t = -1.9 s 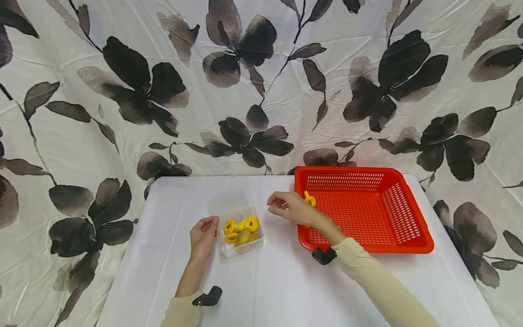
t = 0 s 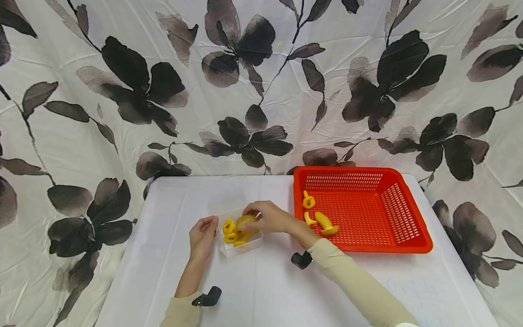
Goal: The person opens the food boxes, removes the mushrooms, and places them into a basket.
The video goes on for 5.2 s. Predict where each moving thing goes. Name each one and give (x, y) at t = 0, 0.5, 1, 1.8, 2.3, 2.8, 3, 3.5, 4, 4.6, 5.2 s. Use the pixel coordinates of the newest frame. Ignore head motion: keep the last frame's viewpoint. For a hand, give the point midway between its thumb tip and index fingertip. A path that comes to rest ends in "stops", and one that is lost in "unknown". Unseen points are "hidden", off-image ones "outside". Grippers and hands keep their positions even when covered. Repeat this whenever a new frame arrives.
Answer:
large tan-yellow mushroom: (244, 223) (254, 218) (274, 208) (326, 199) (341, 206) (341, 212) (341, 215) (345, 218) stops
right hand: (235, 222) (249, 207) (271, 195) (323, 187) (340, 194) (339, 201) (337, 206) (341, 205) (329, 193) (302, 187) (267, 193)

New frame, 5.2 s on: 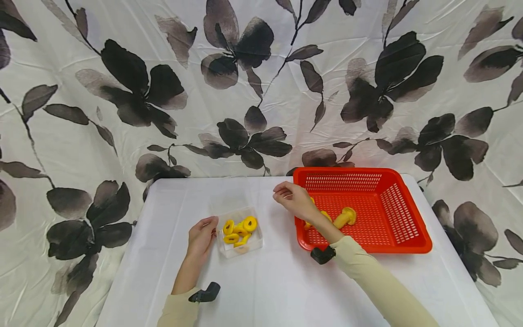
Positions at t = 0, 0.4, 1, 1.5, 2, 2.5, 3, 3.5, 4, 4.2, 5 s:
small yellow mushroom: (250, 223) (250, 223) (246, 224) (239, 227) (239, 225) (254, 209) (273, 195) (296, 185) (317, 182) (320, 186) (319, 199)
right hand: (267, 194) (247, 204) (231, 223) (230, 229) (234, 219) (250, 204) (270, 190) (294, 180) (315, 179) (317, 183) (314, 201)

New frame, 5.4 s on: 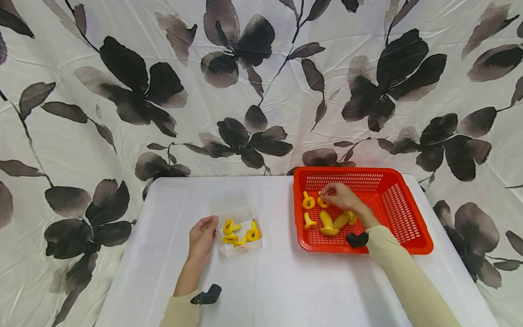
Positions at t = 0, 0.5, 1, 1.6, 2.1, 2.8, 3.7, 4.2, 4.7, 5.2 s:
small yellow mushroom: (253, 233) (253, 233) (253, 233) (253, 233) (253, 233) hidden (244, 228) (256, 208) (278, 196) (299, 191)
right hand: (313, 197) (303, 190) (284, 188) (255, 198) (239, 212) (237, 232) (237, 225) (252, 206) (273, 195) (294, 190)

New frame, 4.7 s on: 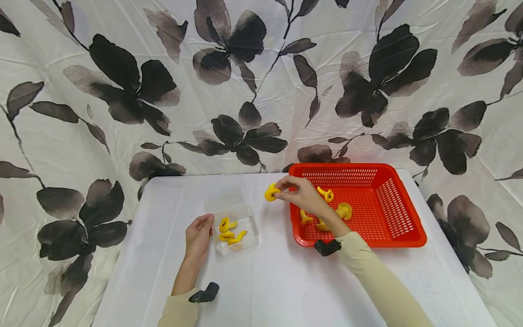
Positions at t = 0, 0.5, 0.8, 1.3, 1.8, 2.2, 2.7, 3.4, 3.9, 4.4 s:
small yellow mushroom: (272, 193) (293, 187) (303, 185) (310, 187) (312, 198) stops
right hand: (268, 193) (289, 187) (298, 185) (305, 186) (306, 196) (305, 199) (300, 191) (278, 189) (259, 196) (242, 207)

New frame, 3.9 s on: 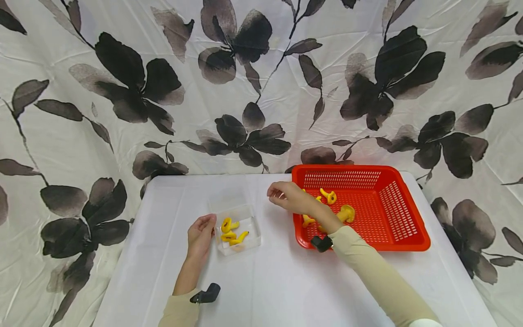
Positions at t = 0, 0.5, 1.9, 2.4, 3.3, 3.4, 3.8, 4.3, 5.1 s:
small yellow mushroom: (229, 225) (229, 225) (227, 227) (233, 226) (257, 211) (261, 209) (277, 200) (297, 200) (313, 221)
right hand: (262, 198) (245, 209) (224, 224) (232, 223) (254, 209) (257, 207) (274, 200) (294, 200) (309, 219)

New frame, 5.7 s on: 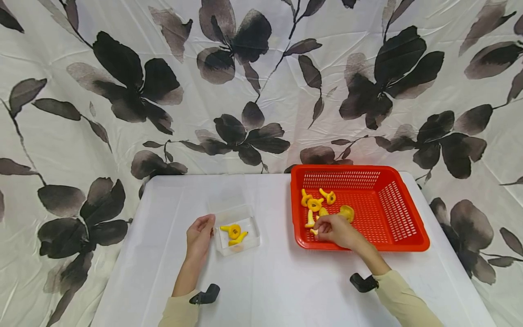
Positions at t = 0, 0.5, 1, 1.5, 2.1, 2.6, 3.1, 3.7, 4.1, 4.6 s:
right hand: (307, 232) (302, 228) (288, 212) (268, 204) (249, 207) (233, 215) (222, 226) (225, 230) (227, 231) (230, 230)

